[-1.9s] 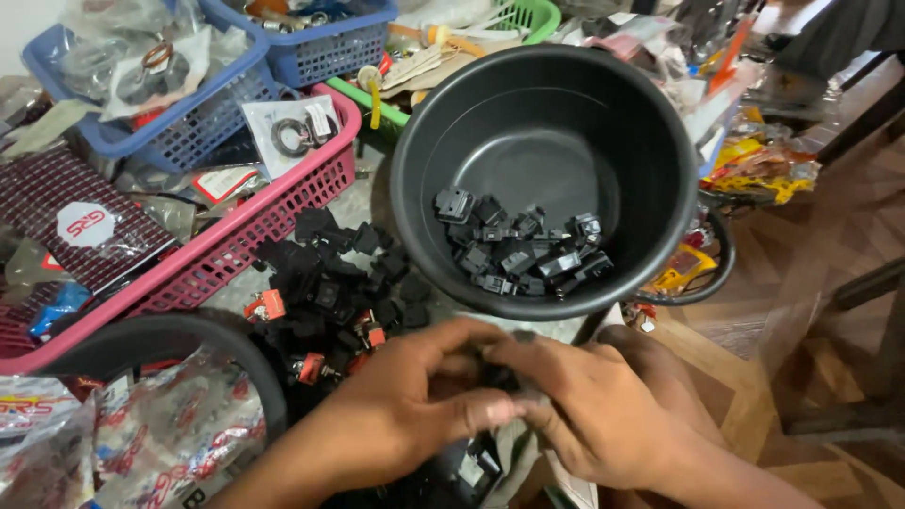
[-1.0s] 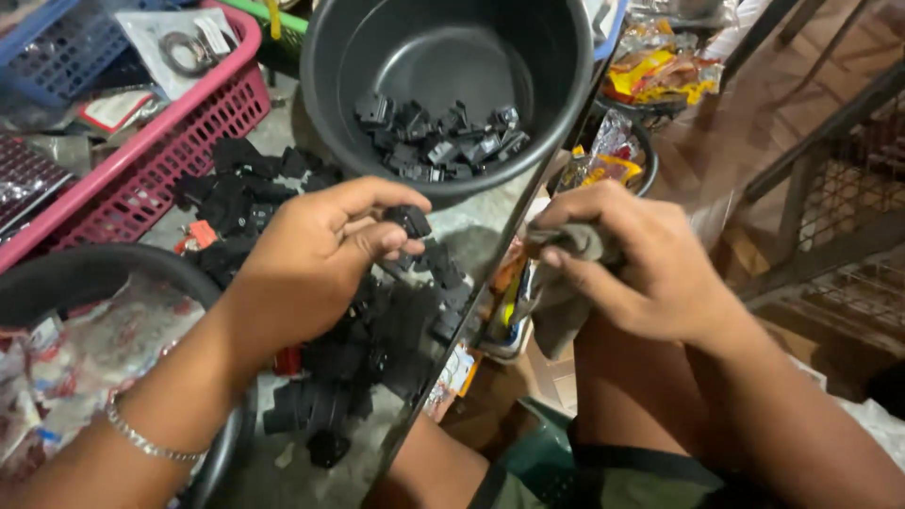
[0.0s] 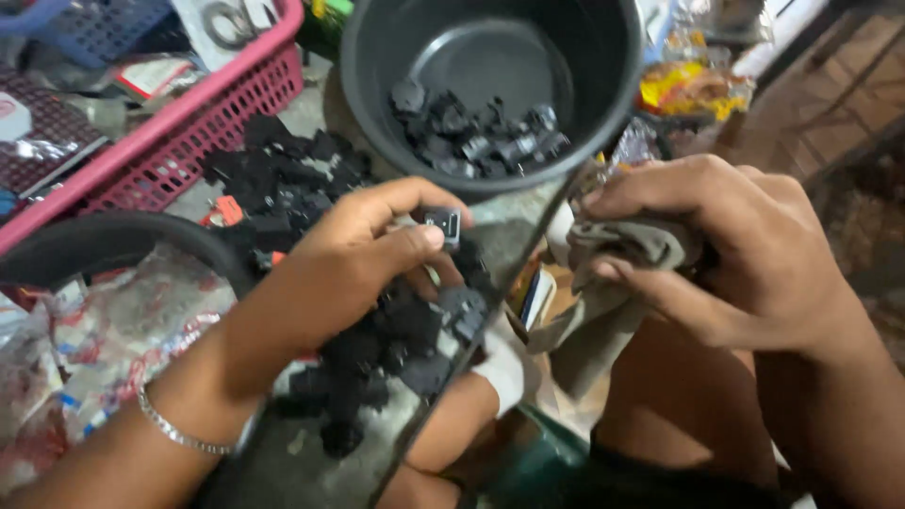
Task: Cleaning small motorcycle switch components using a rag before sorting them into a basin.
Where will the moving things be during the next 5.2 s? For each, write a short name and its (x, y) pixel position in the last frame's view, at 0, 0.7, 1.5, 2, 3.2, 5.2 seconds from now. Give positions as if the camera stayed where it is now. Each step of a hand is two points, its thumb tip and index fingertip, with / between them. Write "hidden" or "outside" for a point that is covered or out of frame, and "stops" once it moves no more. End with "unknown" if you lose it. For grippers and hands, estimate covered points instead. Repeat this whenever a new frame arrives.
gray-beige rag: (615, 276) (537, 249) (443, 248) hidden (476, 271) hidden
small black switch: (440, 226) (431, 250) hidden hidden (459, 239) (443, 57)
left hand: (430, 238)/(467, 228) (399, 240)/(426, 240) (393, 269)/(430, 244) (404, 293)/(432, 268) (372, 224)/(371, 200) (340, 261)/(388, 219)
right hand: (605, 275)/(610, 207) (517, 287)/(513, 216) (423, 284)/(397, 220) (410, 272)/(406, 262) (456, 295)/(433, 249) unknown

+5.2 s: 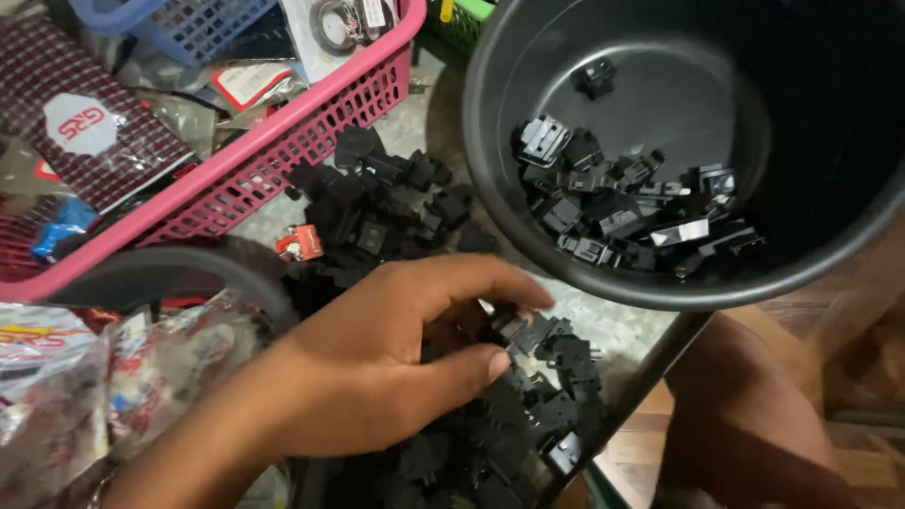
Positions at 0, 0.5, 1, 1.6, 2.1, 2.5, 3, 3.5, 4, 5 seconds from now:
gray-beige rag: hidden (595, 384) (595, 366) (596, 477) (598, 382) (661, 427) (668, 403) (635, 397) (660, 396) (656, 444)
small black switch: (488, 328) hidden hidden hidden hidden (553, 357) (583, 378) (579, 386) (573, 393) (571, 397)
left hand: (484, 368)/(540, 311) (546, 488)/(617, 287) (556, 455)/(585, 283) (551, 473)/(604, 350) (542, 445)/(593, 364) (521, 393)/(580, 331) (553, 398)/(598, 376) (550, 413)/(584, 391) (559, 428)/(592, 394) (563, 442)/(573, 387)

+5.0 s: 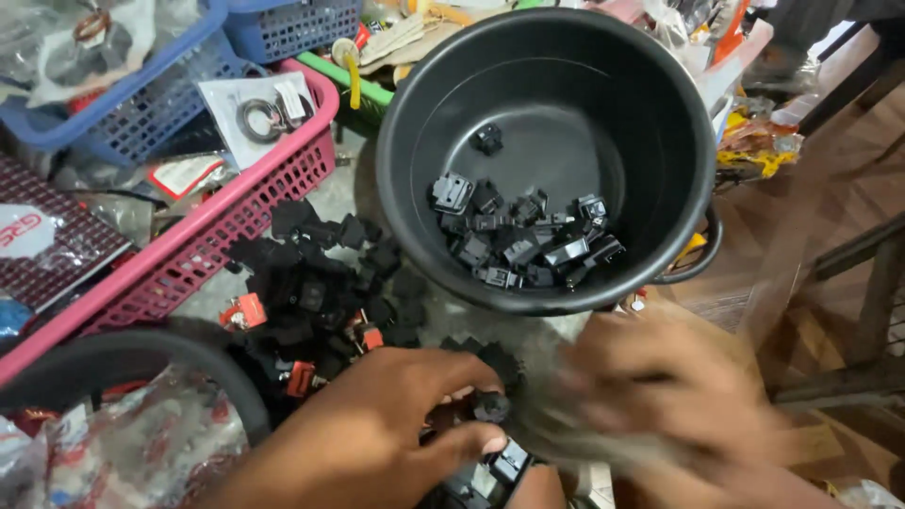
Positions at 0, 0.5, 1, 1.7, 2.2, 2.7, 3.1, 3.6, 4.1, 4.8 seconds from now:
gray-beige rag: (587, 436) hidden hidden (535, 432) (534, 469) (528, 468) (524, 467) (543, 469) (561, 470) (589, 443)
small black switch: (488, 406) (488, 401) (503, 406) hidden hidden (508, 428) (521, 412) (520, 404) (552, 424) (580, 174)
left hand: (483, 449)/(492, 397) (480, 431)/(499, 393) (490, 438)/(517, 393) (480, 502)/(482, 443) (489, 480)/(495, 451) (482, 463)/(494, 440) (483, 437)/(497, 404) (482, 435)/(503, 381) (447, 383)/(465, 359) (437, 428)/(468, 370)
right hand: (571, 351)/(566, 327) (580, 425)/(592, 408) (632, 421)/(739, 356) (482, 453)/(484, 419) (520, 452)/(511, 412) (553, 460)/(530, 427) (557, 462)/(561, 433) (576, 467)/(543, 438) (605, 458)/(584, 450) (614, 420)/(611, 369)

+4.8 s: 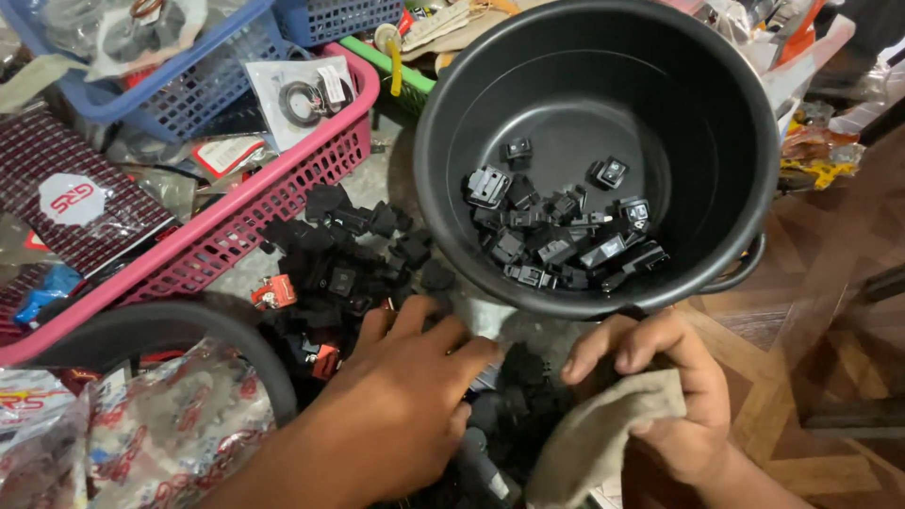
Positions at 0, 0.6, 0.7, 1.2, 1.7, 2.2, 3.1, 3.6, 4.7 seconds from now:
gray-beige rag: (601, 436) (645, 460) (645, 460) (607, 467) (606, 418) (589, 447) (606, 471) (650, 454) (588, 465)
black rocker switch: hidden hidden hidden (501, 397) (507, 392) (528, 417) (551, 422) (569, 403) (543, 353)
left hand: (457, 414)/(490, 361) (455, 410)/(515, 360) (460, 408)/(501, 367) (491, 437)/(513, 374) (507, 444)/(502, 375) (505, 458)/(524, 399) (535, 451)/(537, 418) (529, 445)/(545, 394) (516, 404)/(518, 365)
right hand: (627, 414)/(627, 368) (644, 448)/(604, 459) (675, 412)/(601, 452) (606, 461)/(574, 434) (637, 387)/(628, 350) (580, 435)/(563, 382) (590, 440)/(585, 420) (622, 418)/(631, 409) (616, 505)/(602, 488)

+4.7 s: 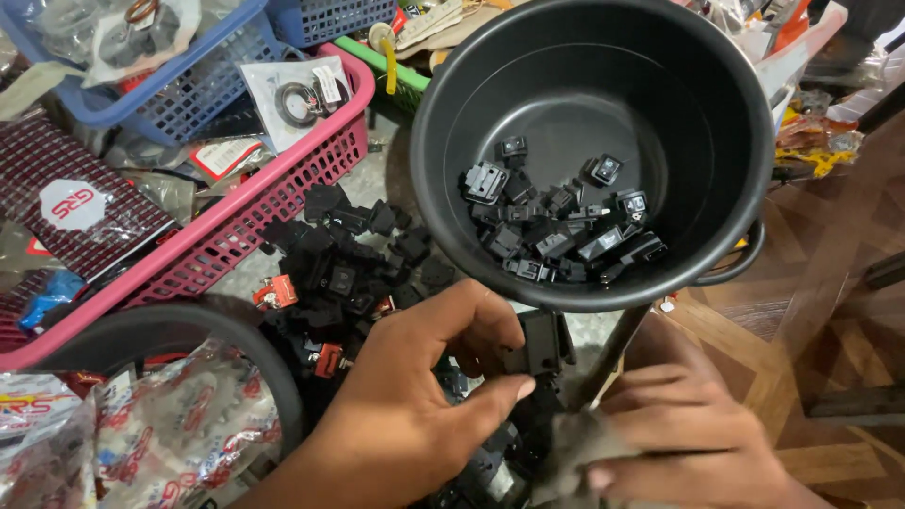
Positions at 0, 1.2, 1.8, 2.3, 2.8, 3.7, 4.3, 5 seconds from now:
gray-beige rag: (587, 455) (618, 478) (595, 447) (593, 456) (582, 453) (617, 442) (661, 397) (648, 376)
black rocker switch: (540, 344) (566, 456) (548, 410) (546, 404) (534, 429) (535, 260) (535, 152) (535, 152)
left hand: (513, 396)/(515, 356) (534, 488)/(559, 424) (519, 456)/(562, 370) (516, 452)/(564, 363) (517, 458)/(568, 348) outside (484, 413)/(549, 349) (486, 402)/(503, 374)
right hand: (615, 495)/(601, 479) (594, 469)/(595, 443) (576, 440)/(583, 418) (576, 437)/(577, 412) (570, 448)/(561, 431) (607, 432)/(602, 412) (691, 445)/(662, 387) (653, 398)/(635, 314)

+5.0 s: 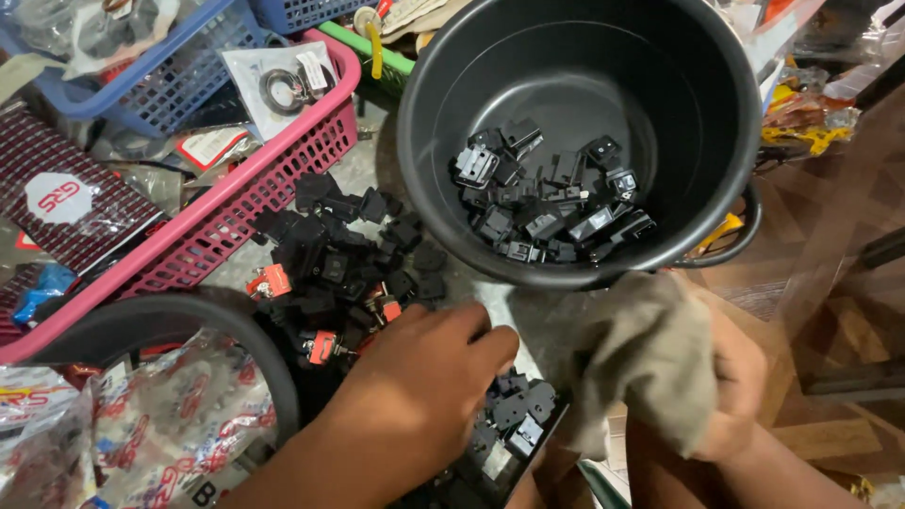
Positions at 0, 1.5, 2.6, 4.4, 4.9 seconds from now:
gray-beige rag: (639, 361) (574, 365) (601, 399) (721, 417) (646, 429)
black switch with metal pins: hidden (512, 327) (553, 368) (609, 388) (600, 397)
left hand: (479, 389)/(497, 362) (511, 363)/(516, 308) (536, 401)/(548, 358) (581, 425)/(595, 380) (574, 430)/(582, 381)
right hand: (644, 382)/(627, 298) (570, 353)/(582, 347) (675, 377)/(672, 358) (670, 340)/(679, 363) (640, 424)/(633, 397)

